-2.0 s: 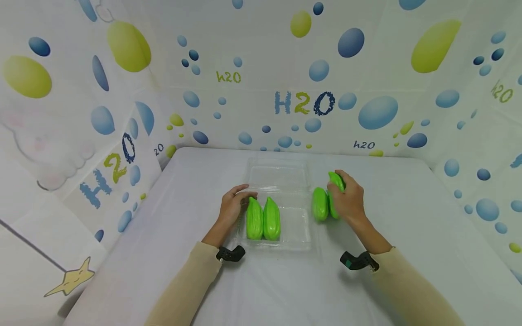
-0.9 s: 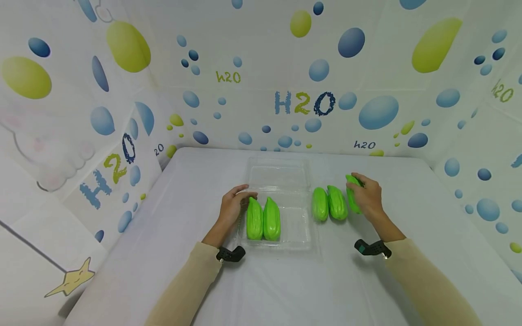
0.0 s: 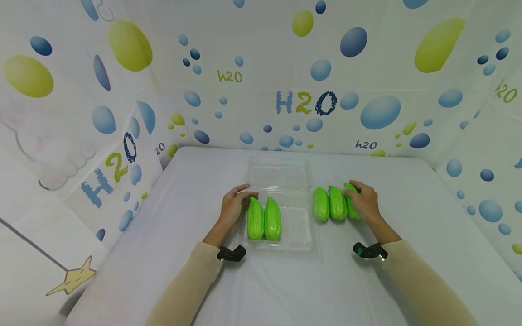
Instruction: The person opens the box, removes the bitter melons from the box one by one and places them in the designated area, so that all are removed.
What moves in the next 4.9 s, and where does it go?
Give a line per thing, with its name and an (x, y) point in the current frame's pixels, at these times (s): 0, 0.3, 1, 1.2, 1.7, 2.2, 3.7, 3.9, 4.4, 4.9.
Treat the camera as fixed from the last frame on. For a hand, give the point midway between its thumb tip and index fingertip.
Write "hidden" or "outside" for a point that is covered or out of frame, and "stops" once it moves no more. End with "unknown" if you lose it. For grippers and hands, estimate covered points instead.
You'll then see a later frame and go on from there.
right hand: (341, 185) (341, 185) (345, 182) (345, 181) (337, 177) (306, 184) (263, 212) (264, 212) (262, 214) (256, 214)

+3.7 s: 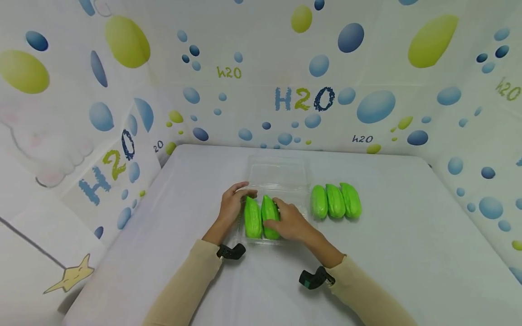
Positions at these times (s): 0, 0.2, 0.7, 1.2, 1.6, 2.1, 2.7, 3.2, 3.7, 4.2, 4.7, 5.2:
green bitter melon: (270, 217) (270, 219) (270, 219) (268, 220) (269, 216) (272, 210) (278, 203) (289, 195) (302, 188) (318, 181) (339, 177) (355, 175)
right hand: (262, 210) (263, 210) (261, 212) (255, 211) (254, 207) (256, 201) (263, 194) (273, 187) (287, 181) (303, 173) (326, 168) (347, 162)

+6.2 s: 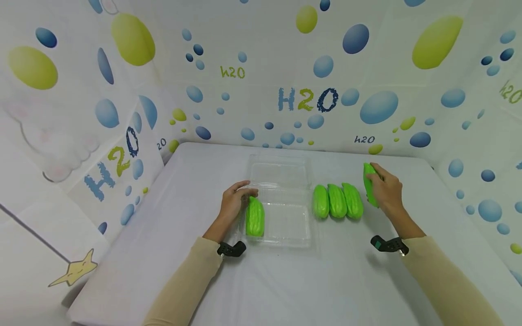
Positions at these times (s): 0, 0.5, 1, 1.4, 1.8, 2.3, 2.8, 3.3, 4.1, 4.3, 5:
green bitter melon: (371, 184) (371, 191) (370, 198) stops
right hand: (365, 166) (362, 174) (359, 180) (357, 182) (360, 183) (361, 184) (359, 179) (340, 176) (301, 183) (293, 186) (260, 199)

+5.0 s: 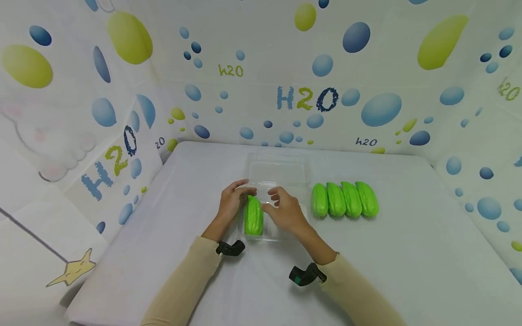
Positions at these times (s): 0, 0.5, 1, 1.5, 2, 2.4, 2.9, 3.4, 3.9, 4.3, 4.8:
green bitter melon: (254, 216) (253, 217) (253, 217) (254, 215) (253, 216) (252, 217) (257, 210) (263, 198) (284, 187) (304, 181) (335, 179)
right hand: (259, 198) (247, 208) (244, 209) (246, 205) (244, 206) (241, 208) (247, 202) (250, 192) (271, 180) (293, 174) (324, 172)

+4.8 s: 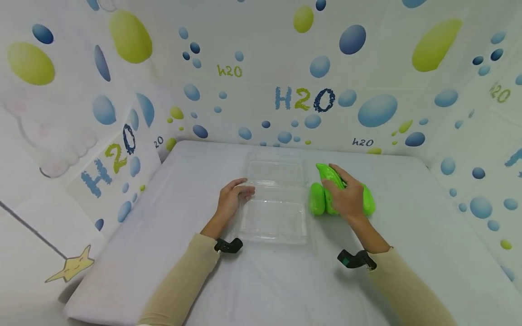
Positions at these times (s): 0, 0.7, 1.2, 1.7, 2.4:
green bitter melon: (332, 178) (355, 177) (372, 176) (383, 183) (381, 194)
right hand: (320, 171) (345, 168) (367, 164) (380, 169) (377, 180)

